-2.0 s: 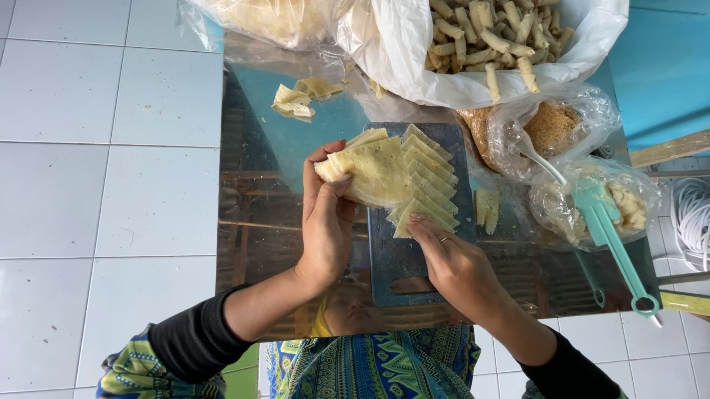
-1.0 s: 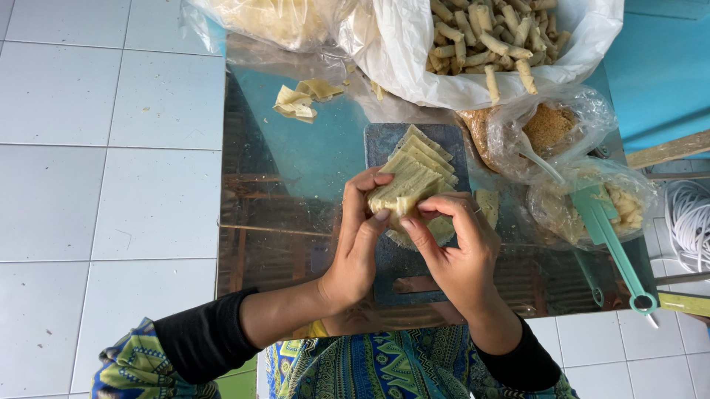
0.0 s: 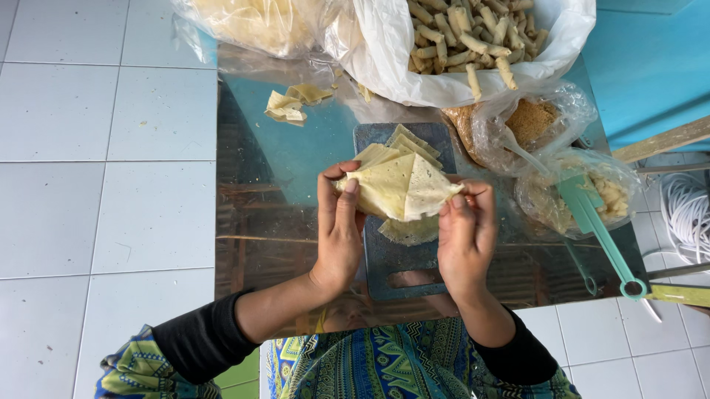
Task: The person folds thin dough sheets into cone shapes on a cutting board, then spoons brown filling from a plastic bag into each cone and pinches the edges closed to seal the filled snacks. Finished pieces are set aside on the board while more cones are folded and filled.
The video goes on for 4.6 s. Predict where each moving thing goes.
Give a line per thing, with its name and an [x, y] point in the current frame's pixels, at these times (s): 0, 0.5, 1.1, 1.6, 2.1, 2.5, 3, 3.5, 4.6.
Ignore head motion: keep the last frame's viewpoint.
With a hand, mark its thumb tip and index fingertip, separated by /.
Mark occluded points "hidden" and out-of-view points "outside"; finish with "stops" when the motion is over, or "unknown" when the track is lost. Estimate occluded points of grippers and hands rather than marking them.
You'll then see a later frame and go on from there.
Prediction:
stack of thin dough sheets: [375, 184] [369, 172] [363, 167] [362, 167] [370, 176] [368, 184] [370, 183] [363, 178] [385, 195]
thin triangular dough sheet: [428, 188] [474, 182] [417, 219] [411, 224] [409, 230] [407, 235] [407, 235] hidden hidden
thin triangular dough sheet: hidden hidden hidden hidden hidden [390, 181] [450, 178] [410, 245] [407, 253]
left hand: [347, 184]/[357, 170] [330, 167]/[341, 153] [322, 165]/[332, 150] [321, 165]/[332, 150] [341, 179]/[351, 162] [390, 204]/[365, 168] [361, 188]/[351, 161] [355, 182]/[344, 155] [381, 214]/[384, 176]
right hand: [459, 196]/[457, 191] [510, 169]/[478, 166] [426, 249]/[412, 215] [406, 247]/[409, 226] [378, 213]/[386, 190] [406, 194]/[405, 182] [465, 183]/[464, 179] [411, 270]/[407, 254] [416, 203]/[424, 198]

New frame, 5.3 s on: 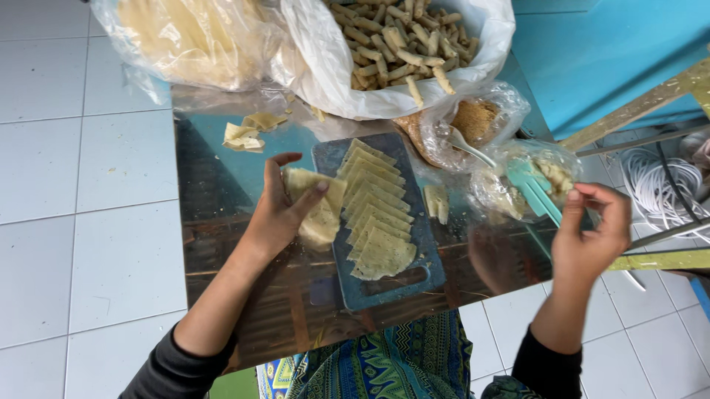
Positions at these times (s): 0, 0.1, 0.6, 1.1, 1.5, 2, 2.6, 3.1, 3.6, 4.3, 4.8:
stack of thin dough sheets: [315, 204] [316, 208] [293, 201] [296, 204] [297, 205] [294, 206] [297, 206] [296, 207] [298, 205] stops
teal plastic spatula: [548, 205] [550, 211] [560, 202] [600, 223] [597, 234] [570, 244] [591, 226] [567, 236] [572, 244] [426, 253] [416, 250]
left hand: [323, 185]/[303, 154] [326, 196]/[306, 170] [294, 178]/[275, 153] [297, 182]/[283, 160] [296, 184]/[285, 163] [294, 185]/[283, 166] [296, 185]/[286, 166] [295, 187]/[286, 168] [295, 183]/[282, 160] [381, 258]/[366, 180] [383, 254]/[362, 175]
right hand: [570, 194]/[576, 194] [580, 206]/[589, 207] [564, 218]/[576, 222] [617, 245]/[616, 229] [618, 259]/[613, 244] [581, 260]/[581, 245] [608, 249]/[602, 233] [580, 257]/[578, 242] [578, 261]/[578, 243] [444, 277]/[440, 250] [452, 272]/[439, 255]

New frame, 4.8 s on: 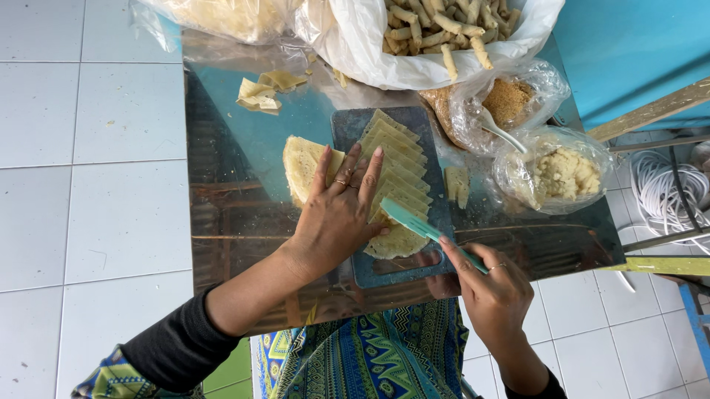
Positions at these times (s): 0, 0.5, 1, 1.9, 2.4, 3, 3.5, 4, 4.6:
teal plastic spatula: [430, 233] [489, 203] [444, 205] [438, 189] [440, 172] [438, 153] [436, 137] [432, 135] [451, 132]
left hand: [390, 233]/[377, 150] [392, 232]/[378, 150] [397, 235]/[380, 150] [393, 237]/[368, 155] [393, 235]/[370, 153] [394, 236]/[371, 157] [393, 235]/[372, 166] [392, 235]/[371, 153] [392, 231]/[373, 161]
right hand: [457, 258]/[447, 239] [493, 223]/[491, 215] [445, 212]/[455, 200] [436, 196]/[450, 186] [434, 176]/[449, 169] [434, 159]/[449, 153] [428, 142]/[442, 136] [422, 137]/[440, 133] [445, 131]/[462, 134]

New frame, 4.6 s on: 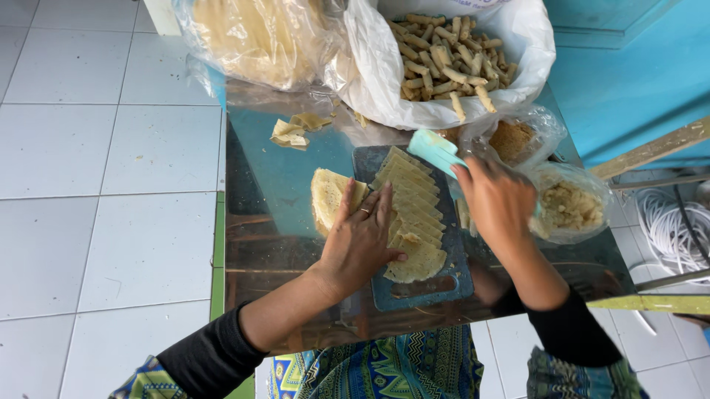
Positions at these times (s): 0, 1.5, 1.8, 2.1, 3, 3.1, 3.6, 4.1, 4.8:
teal plastic spatula: [459, 167] [436, 180] [436, 177] [454, 166] [463, 247] [466, 246] [493, 235] [446, 177] [440, 168]
left hand: [404, 260]/[387, 193] [398, 257]/[388, 189] [396, 231]/[380, 188] [396, 226]/[380, 186] [411, 261]/[381, 188] stops
right hand: [453, 166]/[470, 170] [431, 182]/[451, 184] [431, 180]/[450, 179] [449, 171]/[464, 173] [465, 254]/[482, 254] [468, 252]/[485, 253] [494, 246]/[516, 251] [441, 179]/[454, 179] [435, 172]/[449, 166]

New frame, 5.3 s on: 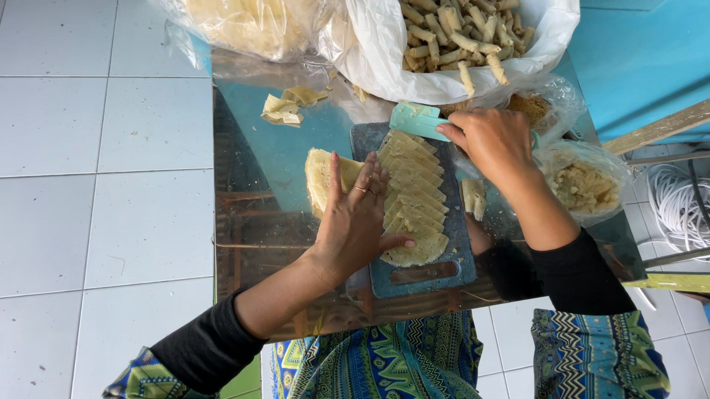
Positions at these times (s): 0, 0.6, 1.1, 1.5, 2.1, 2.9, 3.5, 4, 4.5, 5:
teal plastic spatula: [445, 127] [494, 150] [638, 222] [625, 226] [605, 242] [438, 149] [474, 155] [459, 139] [447, 145] [456, 147]
right hand: [437, 131]/[460, 132] [492, 154]/[505, 145] [643, 241]/[652, 238] [635, 246]/[640, 249] [612, 254]/[619, 254] [459, 165]/[441, 140] [498, 167]/[477, 145] [457, 137]/[454, 125] [448, 143]/[447, 132] [459, 146]/[457, 138]

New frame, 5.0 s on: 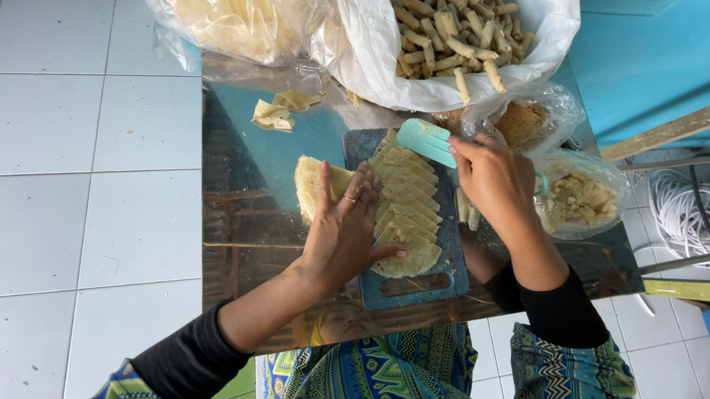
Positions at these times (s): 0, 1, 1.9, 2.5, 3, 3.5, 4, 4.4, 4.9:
teal plastic spatula: [453, 152] [451, 192] [463, 191] [449, 210] [477, 195] [457, 222] [494, 221] [474, 241] [462, 254]
right hand: [456, 151]/[454, 143] [455, 192]/[445, 180] [461, 192]/[452, 185] [459, 214]/[449, 210] [483, 196]/[470, 192] [456, 226]/[447, 218] [489, 222]/[485, 217] [483, 256]/[465, 238] [473, 275]/[442, 251]

